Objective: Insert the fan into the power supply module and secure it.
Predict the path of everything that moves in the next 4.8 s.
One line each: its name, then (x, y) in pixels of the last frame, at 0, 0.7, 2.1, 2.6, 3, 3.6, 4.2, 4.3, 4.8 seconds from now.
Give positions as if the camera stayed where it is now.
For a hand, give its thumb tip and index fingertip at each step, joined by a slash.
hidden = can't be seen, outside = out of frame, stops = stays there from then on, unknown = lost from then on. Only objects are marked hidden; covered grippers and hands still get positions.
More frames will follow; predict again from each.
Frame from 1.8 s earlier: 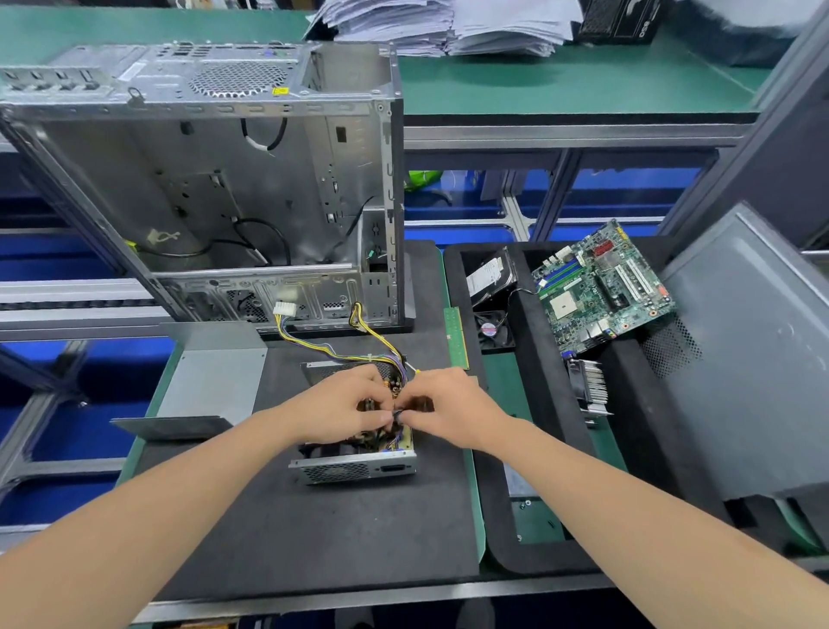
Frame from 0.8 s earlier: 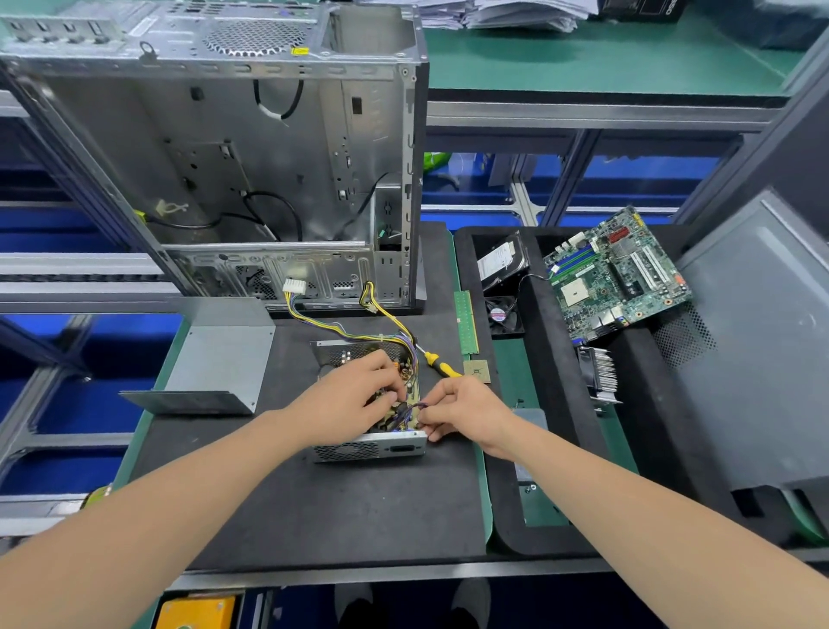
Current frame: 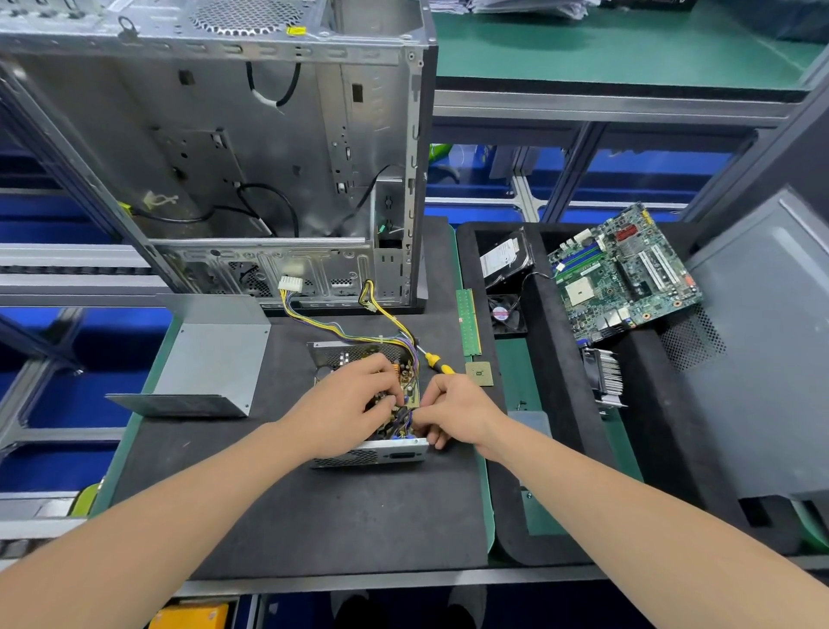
silver power supply unit: (372, 431) (373, 430) (372, 418) (368, 399) stops
yellow and black screwdriver: (437, 363) (437, 363) (437, 363) (437, 363) (437, 363) (437, 363) (435, 361) (436, 359) (447, 330)
left hand: (393, 396)/(400, 403) (393, 395)/(401, 403) (381, 368)/(403, 372) (519, 385)/(534, 389) (518, 414)/(527, 416) (524, 371)/(539, 362) (343, 354)/(332, 337) (330, 359)/(324, 343) (350, 343)/(343, 326)
right hand: (413, 425)/(426, 411) (410, 429)/(417, 423) (448, 416)/(440, 402) (574, 380)/(565, 381) (604, 409)/(598, 410) (562, 378)/(554, 377) (433, 378)/(446, 355) (441, 371)/(450, 356) (455, 332)/(441, 339)

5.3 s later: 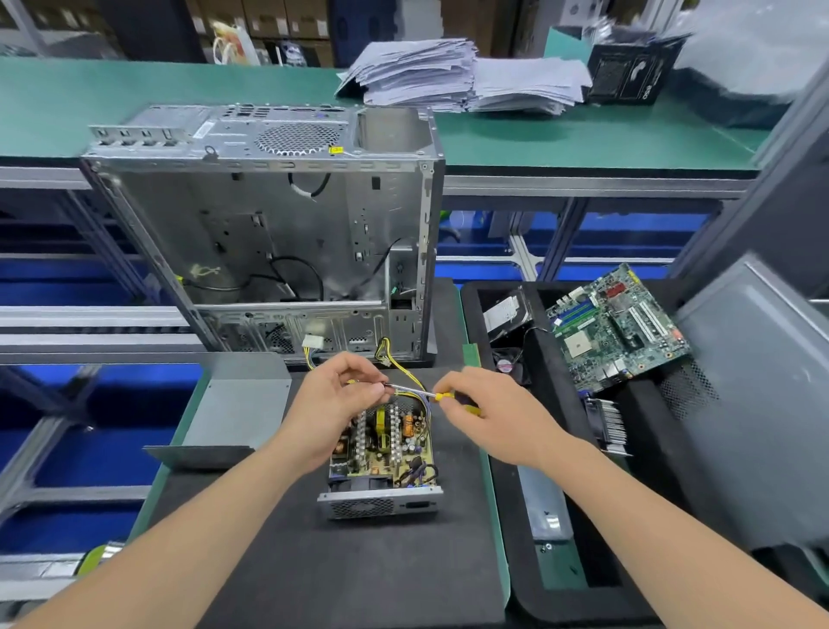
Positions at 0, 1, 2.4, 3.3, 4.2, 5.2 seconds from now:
silver power supply unit: (382, 462) (393, 460) (407, 451) stops
yellow and black screwdriver: (444, 398) (432, 422) (410, 368) (402, 355) (368, 348) (366, 376)
left hand: (382, 393)/(379, 377) (376, 508)/(380, 470) (393, 442)/(398, 424) (381, 447)/(400, 428) (382, 448)/(397, 428) (378, 447)/(391, 432)
right hand: (443, 396)/(436, 398) (424, 432)/(424, 432) (414, 375)/(397, 356) (391, 341)/(396, 335) (350, 371)/(359, 353) (337, 336)/(376, 345)

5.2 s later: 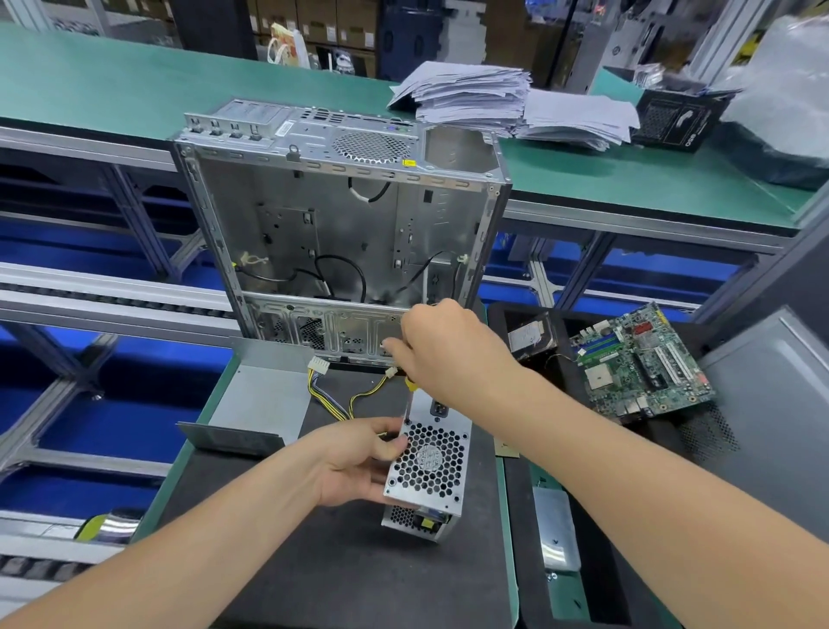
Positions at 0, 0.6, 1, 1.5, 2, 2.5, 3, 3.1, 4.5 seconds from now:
yellow and black screwdriver: (411, 381) (413, 380) (410, 403) (426, 380) (407, 375) (418, 382) (413, 382) (418, 383) (410, 380)
right hand: (387, 339)/(426, 353) (392, 350)/(430, 361) (414, 382)/(410, 379) (394, 342)/(447, 357) (408, 372)/(402, 367) (400, 364)/(419, 363) (392, 350)/(421, 355) (399, 339)/(428, 354) (392, 373)/(405, 360)

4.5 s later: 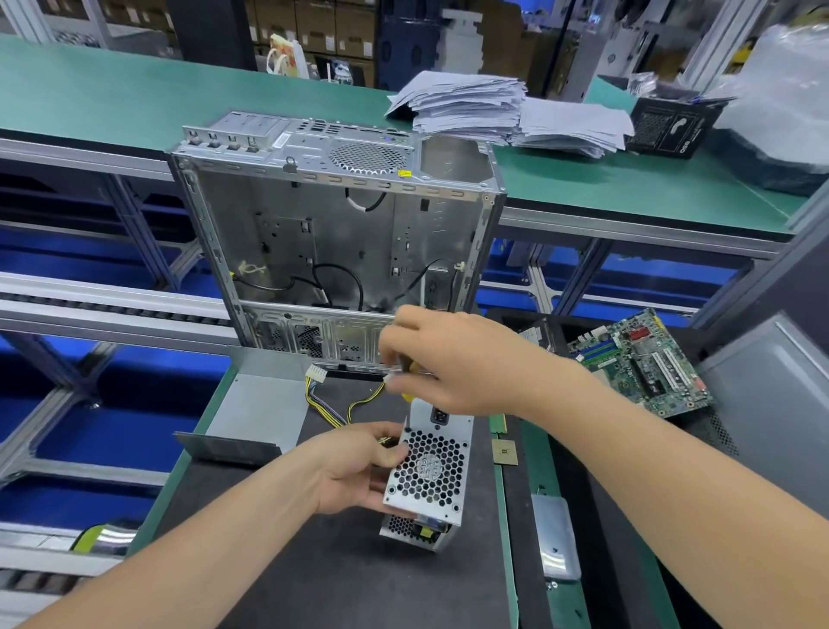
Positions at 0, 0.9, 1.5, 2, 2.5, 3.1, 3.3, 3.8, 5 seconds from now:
yellow and black screwdriver: (407, 389) (414, 377) (414, 380) (419, 387) (415, 385) (420, 390) (424, 389) (414, 386) (583, 399)
left hand: (408, 458)/(420, 446) (410, 442)/(411, 443) (409, 434)/(410, 440) (408, 434)/(408, 441) (410, 435)/(409, 441) (410, 436)/(410, 443) (409, 438)/(411, 442) (410, 438)/(413, 443) (531, 403)/(541, 409)
right hand: (388, 382)/(401, 369) (392, 369)/(429, 366) (397, 382)/(418, 372) (418, 381)/(413, 380) (430, 384)/(409, 391) (413, 383)/(407, 381) (403, 361)/(408, 365) (406, 404)/(404, 391) (591, 408)/(593, 395)

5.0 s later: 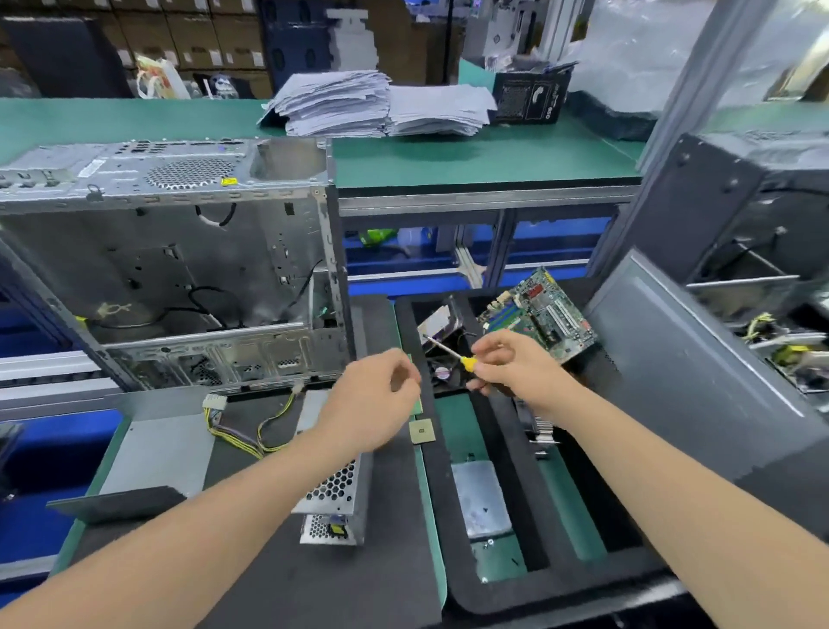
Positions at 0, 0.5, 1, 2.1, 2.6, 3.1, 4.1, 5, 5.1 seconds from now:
yellow and black screwdriver: (468, 363) (523, 444) (523, 442) (431, 354) (360, 370) (346, 362) (295, 407) (243, 427) (241, 427)
left hand: (409, 379)/(419, 383) (452, 461)/(466, 456) (458, 436)/(462, 434) (371, 329)/(363, 326) (293, 374)/(279, 364) (234, 388)/(266, 391) (275, 516)/(293, 500) (280, 500)/(297, 503) (277, 502)/(292, 505)
right hand: (476, 370)/(476, 357) (521, 455)/(520, 438) (523, 451)/(524, 440) (439, 362)/(426, 350) (366, 374)/(353, 357) (350, 341)/(364, 342) (276, 414)/(284, 402) (187, 448)/(265, 422) (180, 463)/(254, 432)

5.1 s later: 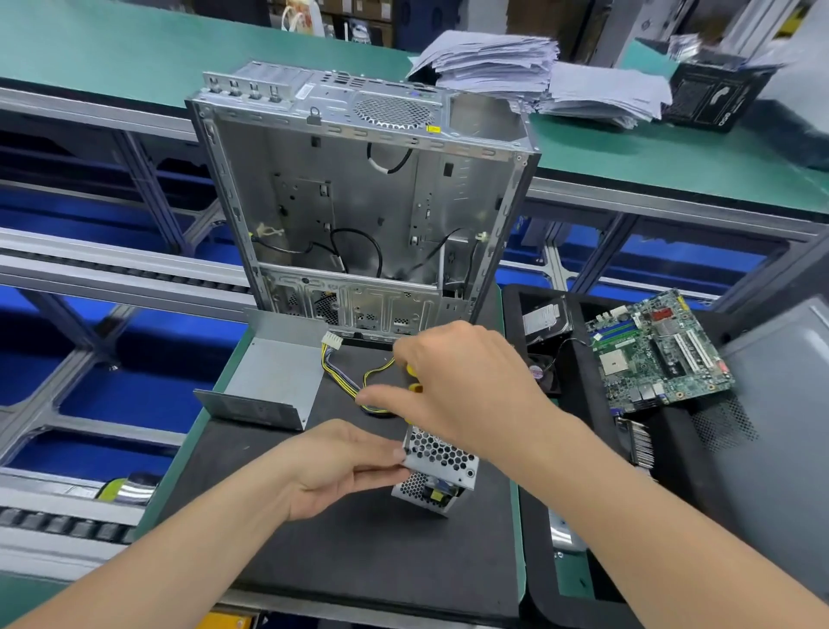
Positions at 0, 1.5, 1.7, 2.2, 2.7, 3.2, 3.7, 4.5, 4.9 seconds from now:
yellow and black screwdriver: (413, 379) (414, 384) (418, 403) (410, 394) (416, 393) (407, 429) (426, 408) (421, 417) (426, 403)
left hand: (403, 455)/(413, 462) (397, 470)/(414, 467) (399, 470)/(415, 467) (396, 471)/(414, 467) (396, 472)/(412, 467) (392, 471)/(410, 468) (396, 473)/(414, 465) (398, 469)/(414, 466) (402, 468)/(419, 465)
right hand: (357, 396)/(421, 387) (396, 379)/(438, 376) (398, 397)/(414, 377) (389, 407)/(420, 396) (393, 399)/(412, 382) (411, 414)/(417, 402) (386, 377)/(433, 373) (402, 393)/(415, 393) (453, 388)/(418, 408)

